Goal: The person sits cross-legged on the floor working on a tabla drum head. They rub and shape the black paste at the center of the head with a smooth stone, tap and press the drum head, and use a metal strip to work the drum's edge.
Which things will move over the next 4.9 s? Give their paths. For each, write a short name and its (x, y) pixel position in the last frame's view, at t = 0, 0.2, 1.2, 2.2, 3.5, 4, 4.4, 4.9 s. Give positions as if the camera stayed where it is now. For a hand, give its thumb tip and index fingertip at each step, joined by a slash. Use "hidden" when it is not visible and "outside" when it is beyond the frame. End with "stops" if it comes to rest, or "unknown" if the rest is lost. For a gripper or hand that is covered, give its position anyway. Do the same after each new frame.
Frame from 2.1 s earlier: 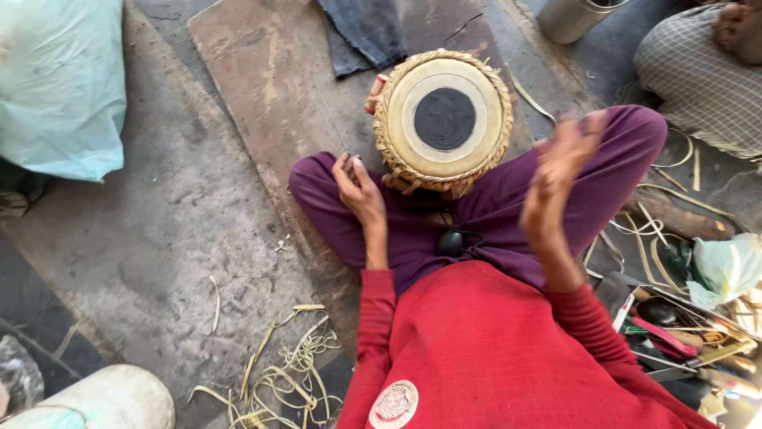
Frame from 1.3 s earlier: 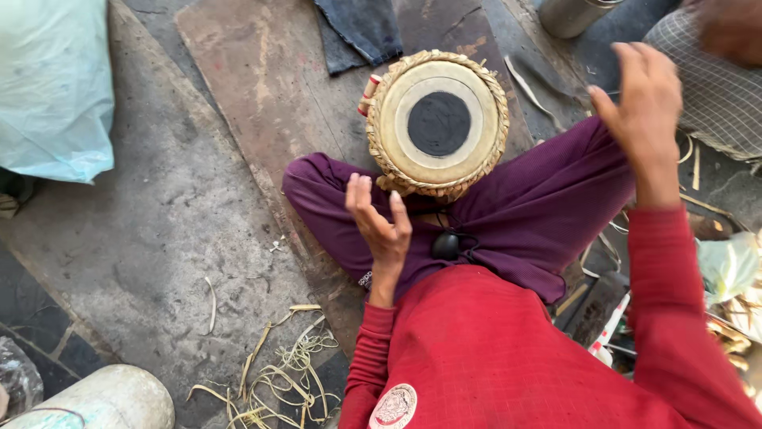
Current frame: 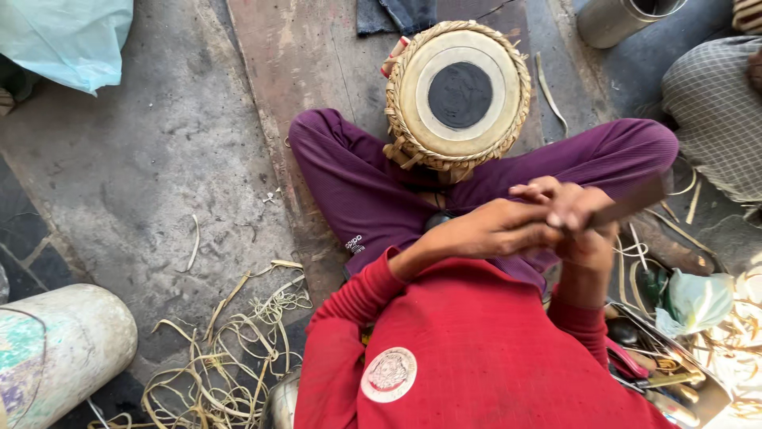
flexible metal strip: (610, 210) (566, 176) (562, 155) (536, 127) (488, 140) (686, 143) (682, 157) (676, 156)
dark blue denim cloth: (396, 14) (396, 14) (396, 14) (396, 14) (396, 14) (396, 14) (397, 10) outside
left hand: (555, 237)/(568, 222) (515, 196)/(513, 194) (511, 178)/(499, 188) (493, 162)/(492, 159) (472, 124)/(472, 117) (345, 26)/(349, 19) outside/(390, 5) outside
right hand: (578, 227)/(566, 215) (552, 193)/(546, 162) (538, 177)/(575, 152) (530, 151)/(526, 113) (494, 148)/(499, 140) (679, 145)/(683, 147) (663, 168)/(664, 171) (660, 164)/(661, 168)

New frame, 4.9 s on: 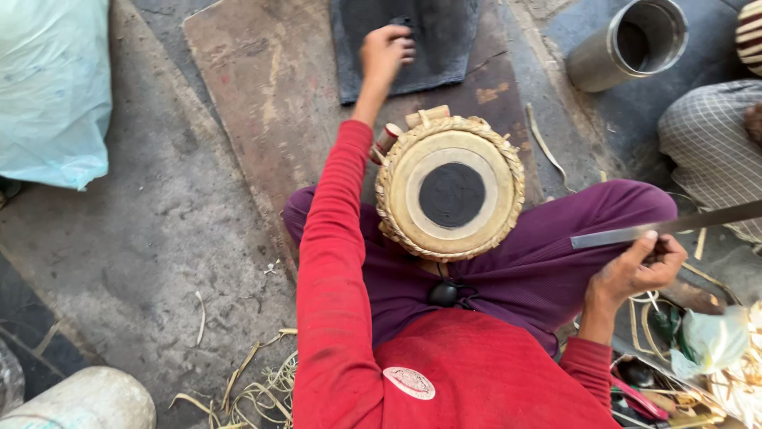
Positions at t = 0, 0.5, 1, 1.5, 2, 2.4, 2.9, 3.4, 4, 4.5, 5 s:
flexible metal strip: (669, 226) (672, 223) (660, 221) (670, 222) (449, 212) (457, 198) (451, 143) (444, 205) (437, 192) (445, 154) (431, 224)
dark blue denim cloth: (411, 42) (413, 38) (405, 17) (369, 93) stops
left hand: (411, 29)/(418, 15) outside (477, 81)/(469, 36) (356, 71)/(344, 59) (405, 224)/(389, 202) (406, 209)/(411, 197) (390, 173)/(401, 154) (392, 251)/(403, 224) (380, 239)/(397, 208) (380, 177)/(406, 150) (372, 241)/(388, 226)
right hand: (654, 235)/(655, 237) (651, 231)/(650, 236) (639, 231)/(644, 233) (655, 232)/(654, 235) (511, 219)/(508, 214) (507, 211)/(506, 205) (494, 171)/(496, 155) (495, 220)/(487, 207) (486, 210)/(472, 197) (494, 190)/(486, 174) (483, 249)/(473, 234)

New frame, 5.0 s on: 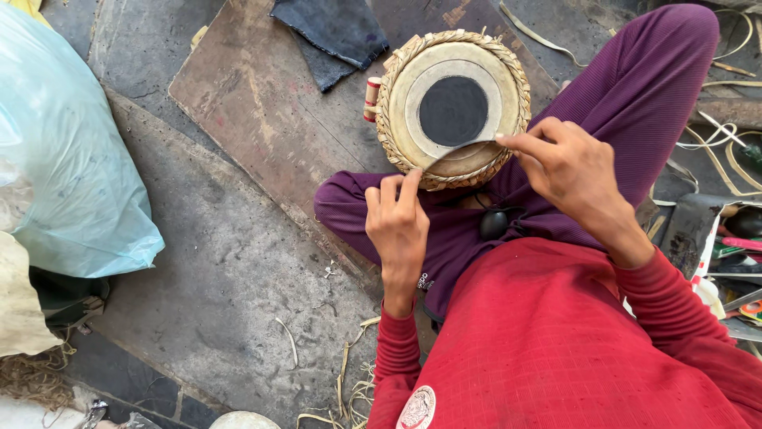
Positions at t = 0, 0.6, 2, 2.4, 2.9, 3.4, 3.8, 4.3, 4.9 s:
flexible metal strip: (458, 149) (485, 71) (508, 111) (312, 131) (286, 66) outside outside (354, 170) (342, 177)
dark blue denim cloth: (333, 36) (333, 36) (333, 36) (333, 36) (333, 36) outside outside (363, 9) (363, 9)
left hand: (410, 192)/(417, 169) (474, 183)/(471, 169) (514, 201)/(512, 189) (365, 179)/(362, 174) (328, 72)/(330, 80) outside/(346, 4) outside (328, 196)/(337, 210) (349, 212)/(355, 216)
right hand: (520, 151)/(504, 139) (514, 150)/(489, 143) (567, 77)/(558, 38) (631, 71)/(618, 78) (655, 102)/(641, 106) (665, 102)/(640, 101) (646, 83)/(631, 84) outside outside

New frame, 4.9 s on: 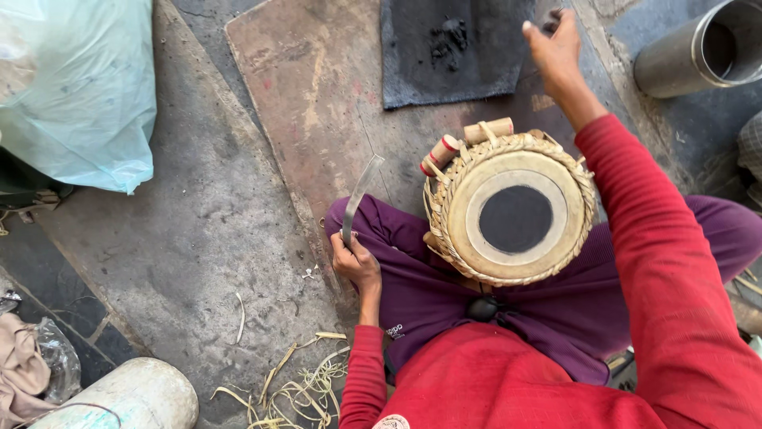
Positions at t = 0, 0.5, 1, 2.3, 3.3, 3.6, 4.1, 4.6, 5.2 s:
tabla drum: (513, 213) (513, 213) (513, 213) (513, 213) (513, 215) (512, 215) (509, 209) (525, 224) (520, 213)
flexible metal strip: (357, 197) (364, 190) (363, 180) (355, 129) stops
dark blue denim cloth: (452, 48) (450, 33) (425, 78) stops
left hand: (348, 231)/(351, 234) (351, 226)/(354, 230) (353, 216)/(354, 222) (527, 114)/(518, 91) (507, 121)/(496, 110) (509, 121)/(497, 111) (498, 115)/(488, 106) (473, 134)/(455, 108) (537, 121)/(521, 118)
right hand: (522, 14)/outside outside (544, 58)/(528, 34) (509, 213)/(519, 170) (479, 237)/(483, 200) (526, 223)/(533, 187) (512, 206)/(524, 169) (557, 213)/(553, 183) (527, 251)/(531, 212)

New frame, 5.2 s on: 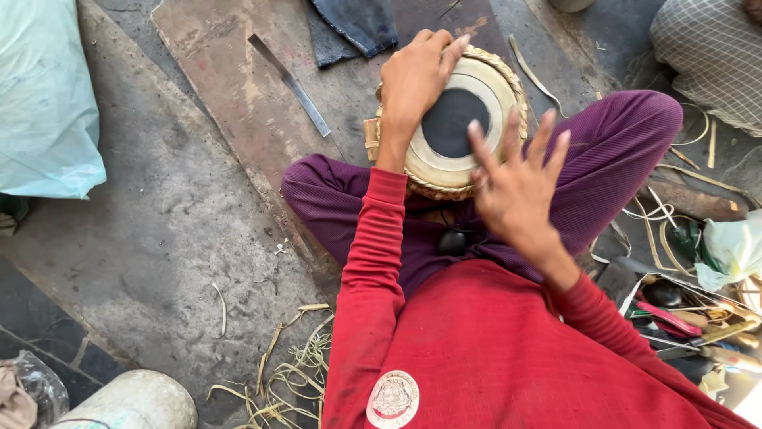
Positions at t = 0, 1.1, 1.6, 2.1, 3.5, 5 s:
left hand: (458, 42)/(447, 46) (458, 42)/(448, 41) (454, 40)/(447, 43) (454, 42)/(444, 43) (454, 41)/(446, 45) (443, 44)/(441, 35)
right hand: (473, 165)/(469, 128) (459, 133)/(463, 95) (469, 149)/(475, 108) (461, 175)/(466, 133) (456, 173)/(455, 136) (454, 183)/(451, 142)

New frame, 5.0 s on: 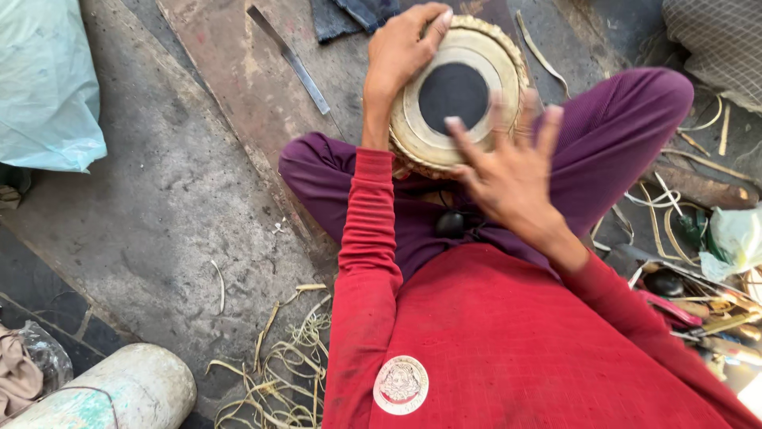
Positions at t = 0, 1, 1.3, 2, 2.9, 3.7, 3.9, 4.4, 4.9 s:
tabla drum: (454, 98) (452, 101) (451, 102) (450, 101) (446, 97) (409, 79) (405, 74) (412, 84) (403, 83)
left hand: (447, 17)/(445, 9) (444, 20)/(441, 10) (429, 4)/(438, 12) (423, 6)/(427, 9) (439, 10)/(432, 8) (440, 23)/outside (457, 35)/outside (442, 15)/outside (428, 6)/outside
right hand: (454, 163)/(451, 120) (490, 181)/(541, 99) (465, 186)/(480, 121) (460, 164)/(446, 139) (540, 118)/(587, 73) (492, 44)/(494, 39) (502, 41)/(500, 50) (505, 57)/(502, 37) (474, 75)/(472, 46)

